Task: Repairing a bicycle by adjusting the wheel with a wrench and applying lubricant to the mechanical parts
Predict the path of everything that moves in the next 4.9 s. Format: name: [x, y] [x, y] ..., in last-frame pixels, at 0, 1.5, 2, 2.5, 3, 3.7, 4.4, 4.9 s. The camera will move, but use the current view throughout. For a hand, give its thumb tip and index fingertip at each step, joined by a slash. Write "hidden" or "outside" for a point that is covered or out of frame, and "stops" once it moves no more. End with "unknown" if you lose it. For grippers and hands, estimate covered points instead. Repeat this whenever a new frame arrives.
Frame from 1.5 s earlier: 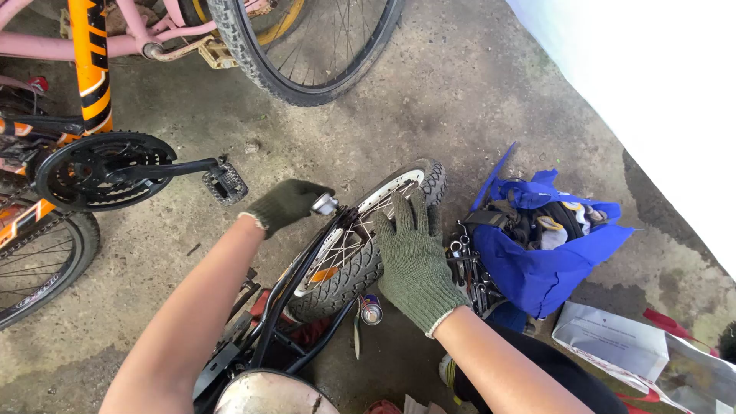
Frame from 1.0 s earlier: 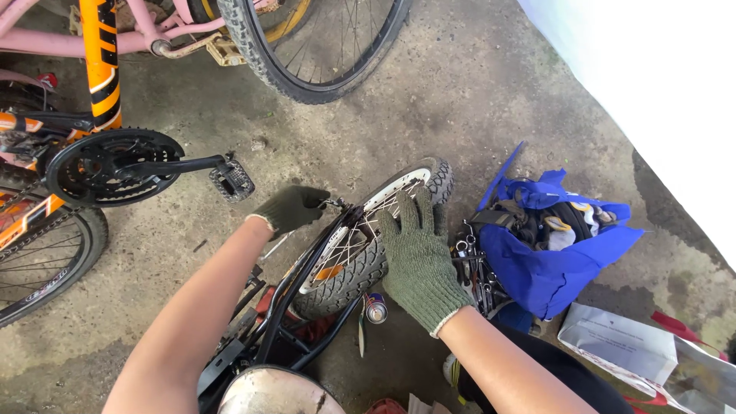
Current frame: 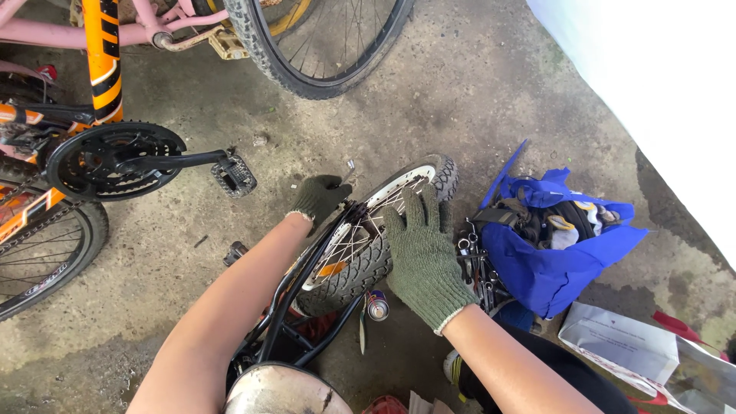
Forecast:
silver offset ring wrench: [347, 176] [324, 214] [349, 180] [351, 177] [376, 156] [300, 226] [358, 166] [356, 185]
left hand: [355, 188]/[344, 181] [348, 197]/[336, 201] [340, 194]/[342, 193] [359, 184]/[345, 185] [356, 192]/[355, 177] [337, 207]/[339, 193] [353, 190]/[341, 177] [346, 196]/[349, 189]

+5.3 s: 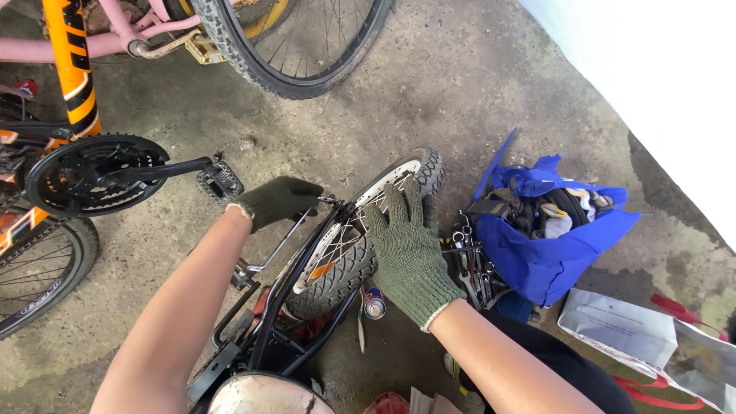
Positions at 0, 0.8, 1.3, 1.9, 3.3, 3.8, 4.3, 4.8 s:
silver offset ring wrench: [285, 238] [343, 164] [358, 152] [294, 234] [354, 158] [349, 178] [315, 202] [338, 182]
left hand: [315, 202]/[321, 190] [338, 191]/[328, 176] [337, 197]/[337, 174] [310, 202]/[328, 192] [338, 194]/[338, 187] [328, 194]/[333, 191] [320, 209]/[327, 196] [343, 188]/[332, 189]

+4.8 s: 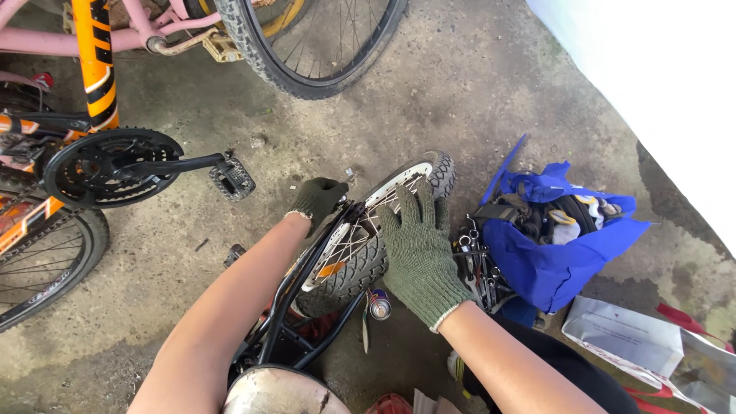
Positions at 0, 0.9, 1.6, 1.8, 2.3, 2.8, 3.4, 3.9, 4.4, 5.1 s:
silver offset ring wrench: [346, 182] [362, 175] [356, 170] [342, 186] [339, 177] [342, 179] [387, 159] [348, 217] [334, 202] [367, 167]
left hand: [351, 188]/[340, 188] [339, 198]/[346, 186] [336, 182]/[335, 184] [344, 186]/[343, 193] [348, 185]/[332, 180] [355, 187]/[343, 180] [354, 199]/[360, 187] [335, 198]/[346, 199] [337, 193]/[340, 191] [354, 194]/[346, 173]
right hand: [392, 271]/[382, 215] [391, 270]/[382, 215] [393, 269]/[382, 213] [392, 271]/[384, 215] [393, 277]/[385, 213] [407, 277]/[395, 216] [402, 279]/[394, 216] [396, 259]/[407, 193] [400, 278]/[392, 217] [399, 278]/[393, 217]

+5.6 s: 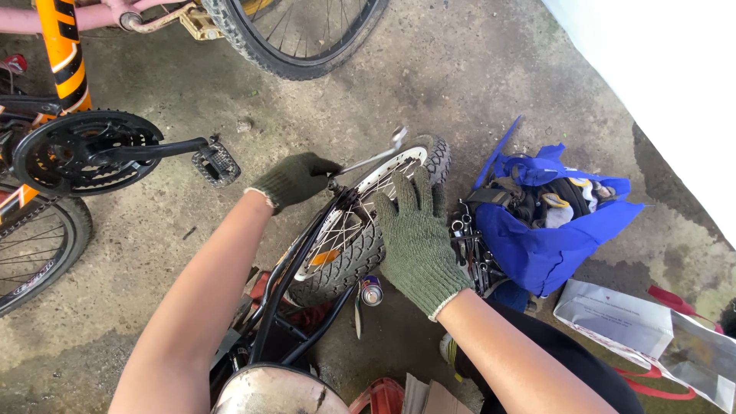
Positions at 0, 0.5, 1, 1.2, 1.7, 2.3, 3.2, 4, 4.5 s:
silver offset ring wrench: [367, 160] [303, 203] [328, 180] [337, 171] [358, 149] [318, 223] hidden [342, 182] [364, 137]
left hand: [328, 182]/[340, 170] [323, 198]/[326, 192] [349, 181]/[330, 196] [348, 175]/[332, 193] [349, 174]/[342, 182] [324, 188]/[338, 184] [346, 172]/[338, 188] [345, 168]/[339, 174] [351, 165]/[355, 153]
right hand: [385, 260]/[378, 199] [388, 258]/[377, 199] [388, 257]/[380, 200] [385, 260]/[378, 199] [391, 262]/[385, 195] [393, 260]/[385, 198] [395, 259]/[389, 195] [402, 259]/[394, 194] [404, 260]/[395, 195]

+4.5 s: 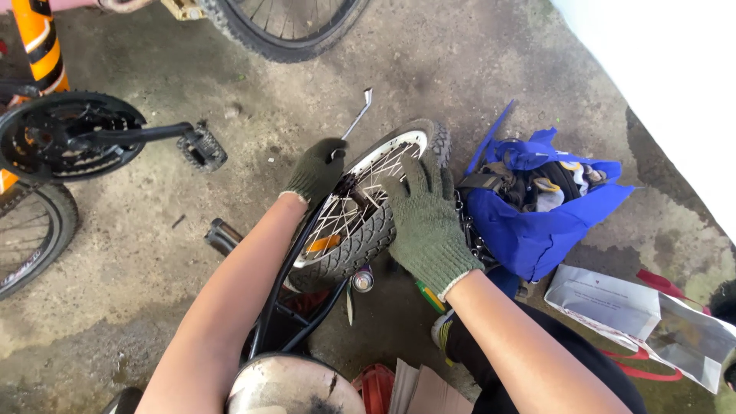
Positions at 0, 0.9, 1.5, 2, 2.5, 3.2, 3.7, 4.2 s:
silver offset ring wrench: [355, 122] [306, 136] [327, 171] [330, 168] [329, 166] [334, 145] [335, 143] [367, 131]
left hand: [342, 151]/[346, 139] [317, 138]/[330, 140] [327, 157]/[328, 160] [330, 158]/[331, 161] [334, 160]/[327, 161] [339, 163]/[335, 159] [340, 160]/[333, 152] [333, 168]/[338, 156]
right hand: [395, 245]/[385, 179] [385, 252]/[383, 175] [385, 252]/[378, 182] [387, 249]/[378, 183] [375, 227]/[386, 160] [388, 242]/[377, 184] [386, 248]/[376, 185] [389, 241]/[375, 181]

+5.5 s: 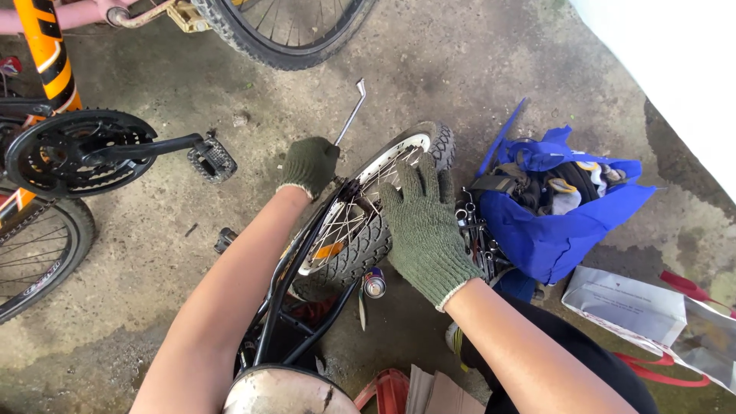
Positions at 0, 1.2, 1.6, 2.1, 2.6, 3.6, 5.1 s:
silver offset ring wrench: [348, 120] [356, 118] [359, 119] [364, 138] [294, 213] [300, 155] [338, 134]
left hand: [335, 147]/[334, 149] [340, 153]/[341, 155] [346, 158]/[343, 154] [348, 167]/[351, 165] [322, 185]/[320, 170] [335, 160]/[331, 182] [353, 144]/[354, 139]
right hand: [383, 231]/[393, 168] [392, 249]/[385, 190] [395, 241]/[384, 191] [390, 236]/[381, 191] [393, 233]/[373, 189] [393, 223]/[389, 177] [396, 236]/[381, 191]

